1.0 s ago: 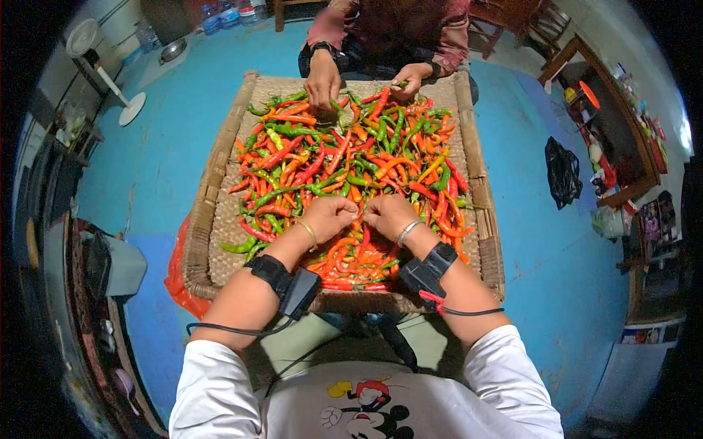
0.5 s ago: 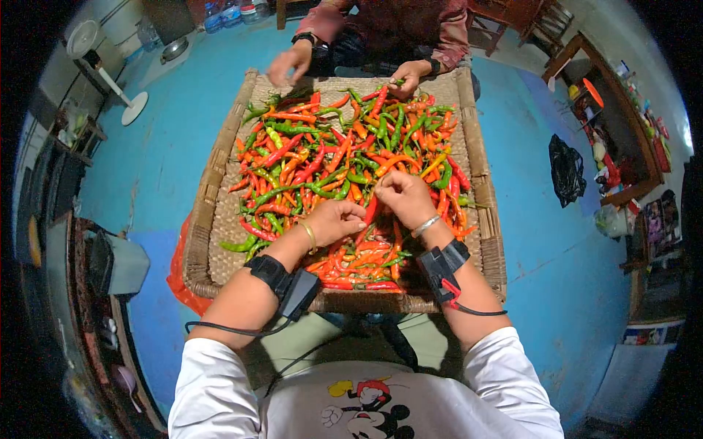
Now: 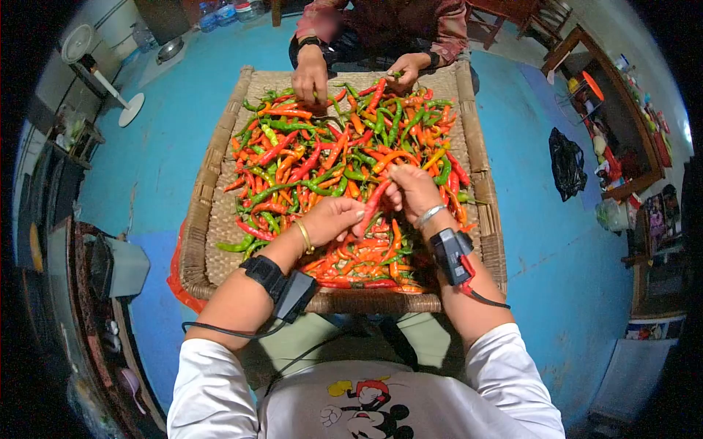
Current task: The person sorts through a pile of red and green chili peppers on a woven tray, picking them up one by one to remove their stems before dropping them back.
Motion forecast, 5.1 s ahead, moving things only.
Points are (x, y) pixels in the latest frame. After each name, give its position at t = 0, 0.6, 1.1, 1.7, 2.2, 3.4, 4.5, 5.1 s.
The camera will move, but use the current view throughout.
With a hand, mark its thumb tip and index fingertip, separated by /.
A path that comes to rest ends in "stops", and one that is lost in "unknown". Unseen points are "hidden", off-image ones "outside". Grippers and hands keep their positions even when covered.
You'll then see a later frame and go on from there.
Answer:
long red chili pepper: (372, 205) (385, 165) (405, 120) stops
long orange chili pepper: hidden hidden hidden (359, 228) (337, 189) hidden hidden hidden
small orange chili pepper: hidden hidden hidden hidden hidden hidden (352, 191) (382, 163)
left hand: (364, 213)/(367, 219) (358, 236)/(360, 226) (353, 236)/(355, 226) (363, 221)/(370, 222) (335, 180)/(335, 188) (349, 198)/(350, 208) (341, 188)/(347, 202) (344, 191)/(349, 203)
right hand: (392, 168)/(390, 178) (425, 140)/(416, 142) (395, 221)/(403, 212) (370, 197)/(369, 199) (357, 206)/(355, 196) (375, 228)/(372, 220) (365, 189)/(364, 184) (399, 166)/(396, 161)

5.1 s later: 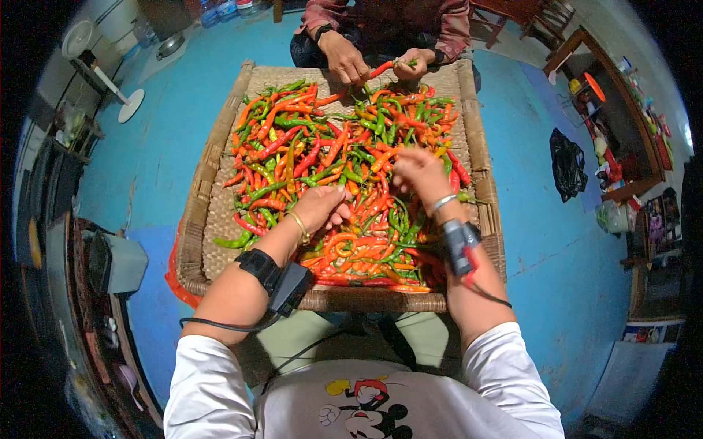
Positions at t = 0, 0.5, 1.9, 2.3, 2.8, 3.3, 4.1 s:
orange-red chili pepper: hidden hidden hidden hidden (426, 222) (409, 207) (394, 201)
left hand: (343, 188)/(349, 200) (342, 189)/(350, 195) (352, 220)/(348, 219) (348, 222)/(343, 219) (402, 234)/(403, 223) (403, 215)/(402, 219) (398, 201)/(399, 202)
right hand: (400, 163)/(397, 158) (370, 209)/(371, 202) (451, 224)/(462, 212) (440, 244)/(449, 225) (421, 239)/(428, 238) (424, 207)/(421, 208) (406, 222)/(405, 228)

